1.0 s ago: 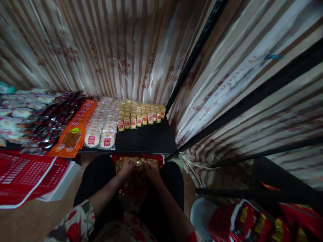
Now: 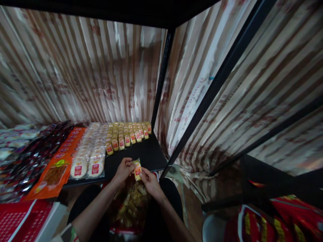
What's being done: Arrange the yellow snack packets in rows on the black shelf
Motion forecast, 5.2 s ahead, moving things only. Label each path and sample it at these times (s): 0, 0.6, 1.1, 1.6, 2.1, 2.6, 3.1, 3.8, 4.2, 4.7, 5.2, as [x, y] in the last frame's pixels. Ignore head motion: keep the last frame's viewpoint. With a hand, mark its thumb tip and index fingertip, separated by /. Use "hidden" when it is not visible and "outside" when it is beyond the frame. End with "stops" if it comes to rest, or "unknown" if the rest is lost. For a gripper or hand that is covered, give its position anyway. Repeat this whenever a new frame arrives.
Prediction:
yellow snack packet with red label: [138, 171] [148, 141] [154, 129] [152, 129] stops
yellow snack packet with red label: hidden hidden hidden hidden hidden hidden hidden hidden [121, 201] [135, 170] [151, 141]
left hand: [137, 164]/[133, 161] [146, 138]/[146, 135] [152, 127]/[153, 125] [150, 128]/[151, 125] [149, 128]/[152, 125] [144, 163]/[150, 159] [119, 203]/[122, 198] [119, 205]/[120, 199] [120, 200]/[122, 197] [136, 166]/[134, 163] [149, 144]/[150, 138]
right hand: [140, 173]/[136, 167] [149, 152]/[148, 143] [152, 138]/[153, 132] [151, 138]/[151, 131] [152, 139]/[150, 132] [152, 140]/[149, 136] [128, 193]/[124, 192] [127, 210]/[123, 206] [127, 205]/[124, 205] [137, 178]/[138, 167] [152, 147]/[154, 141]

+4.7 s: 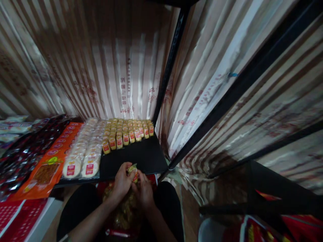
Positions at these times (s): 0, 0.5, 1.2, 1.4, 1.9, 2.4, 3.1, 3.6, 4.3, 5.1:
yellow snack packet with red label: [133, 174] [152, 142] [153, 129] [153, 130] [152, 130] stops
yellow snack packet with red label: hidden hidden hidden hidden hidden hidden hidden hidden [114, 196] [114, 166]
left hand: [133, 170]/[131, 165] [150, 145]/[150, 138] [153, 138]/[155, 135] [153, 139]/[155, 136] [150, 141]/[154, 140] [132, 182]/[139, 182] [112, 203]/[118, 197] [111, 203]/[116, 200] [114, 203]/[114, 187] [111, 183]/[111, 170]
right hand: [134, 183]/[136, 170] [152, 148]/[155, 142] [154, 139]/[155, 133] [154, 140]/[154, 134] [153, 140]/[153, 134] [141, 161]/[139, 156] [115, 215]/[108, 209] [118, 212]/[112, 208] [118, 202]/[114, 199] [115, 169]/[116, 164]

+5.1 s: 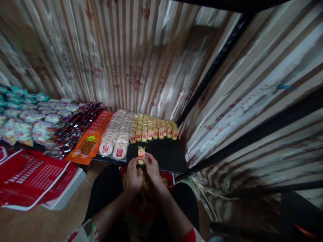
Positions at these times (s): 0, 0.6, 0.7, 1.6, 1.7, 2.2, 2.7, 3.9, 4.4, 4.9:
yellow snack packet with red label: [141, 155] [139, 139] stops
yellow snack packet with red label: hidden hidden hidden hidden hidden hidden hidden [150, 174] [156, 167] [154, 153]
left hand: [138, 169]/[139, 158] [139, 149]/[140, 143] [139, 148]/[140, 143] [143, 165]/[147, 166] [145, 174]/[149, 176] [142, 179]/[143, 177] [138, 179]/[139, 179] [145, 173]/[146, 175] [157, 178]/[156, 175] [157, 169]/[158, 167]
right hand: [143, 158]/[143, 154] [142, 141]/[141, 138] [142, 141]/[142, 138] [149, 158]/[146, 154] [149, 167]/[146, 163] [146, 180]/[143, 174] [149, 180]/[145, 174] [158, 183]/[156, 176] [165, 162]/[163, 161] [158, 153]/[159, 148]

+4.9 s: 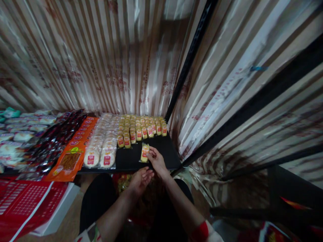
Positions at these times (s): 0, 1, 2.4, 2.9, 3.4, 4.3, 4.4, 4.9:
yellow snack packet with red label: [145, 153] [134, 141] stops
left hand: [147, 170]/[148, 168] [134, 151]/[134, 145] unknown
right hand: [146, 154]/[147, 148] [136, 143]/[137, 142] [144, 184]/[140, 185] unknown

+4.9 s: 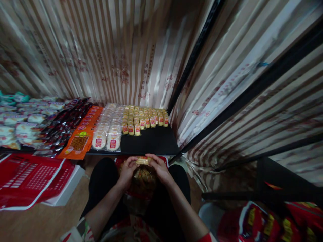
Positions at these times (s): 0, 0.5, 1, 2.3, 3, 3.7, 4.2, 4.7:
yellow snack packet with red label: [143, 161] [144, 157] [141, 153] [143, 128] stops
left hand: [140, 165]/[137, 161] [139, 160]/[136, 155] [136, 154]/[141, 148] [139, 140]/[141, 134] [139, 142]/[142, 139] unknown
right hand: [149, 161]/[146, 156] [148, 159]/[148, 147] [142, 157]/[141, 149] [144, 129]/[144, 129] [146, 135]/[144, 132] unknown

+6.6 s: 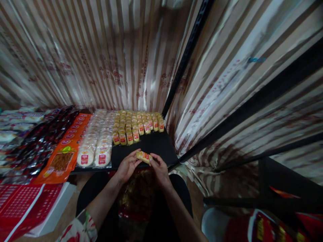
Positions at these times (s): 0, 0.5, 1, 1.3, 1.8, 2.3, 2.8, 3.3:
yellow snack packet with red label: [144, 157] [145, 152] [147, 138] [145, 132] [143, 131] stops
left hand: [138, 158]/[140, 150] [144, 148]/[142, 143] [144, 141]/[144, 135] [142, 147]/[146, 138] stops
right hand: [150, 158]/[150, 155] [149, 155]/[151, 151] [148, 143]/[148, 139] [146, 136]/[148, 134] [145, 136]/[145, 135] [147, 136]/[144, 134] [150, 134]/[151, 129] [148, 132]/[149, 128]

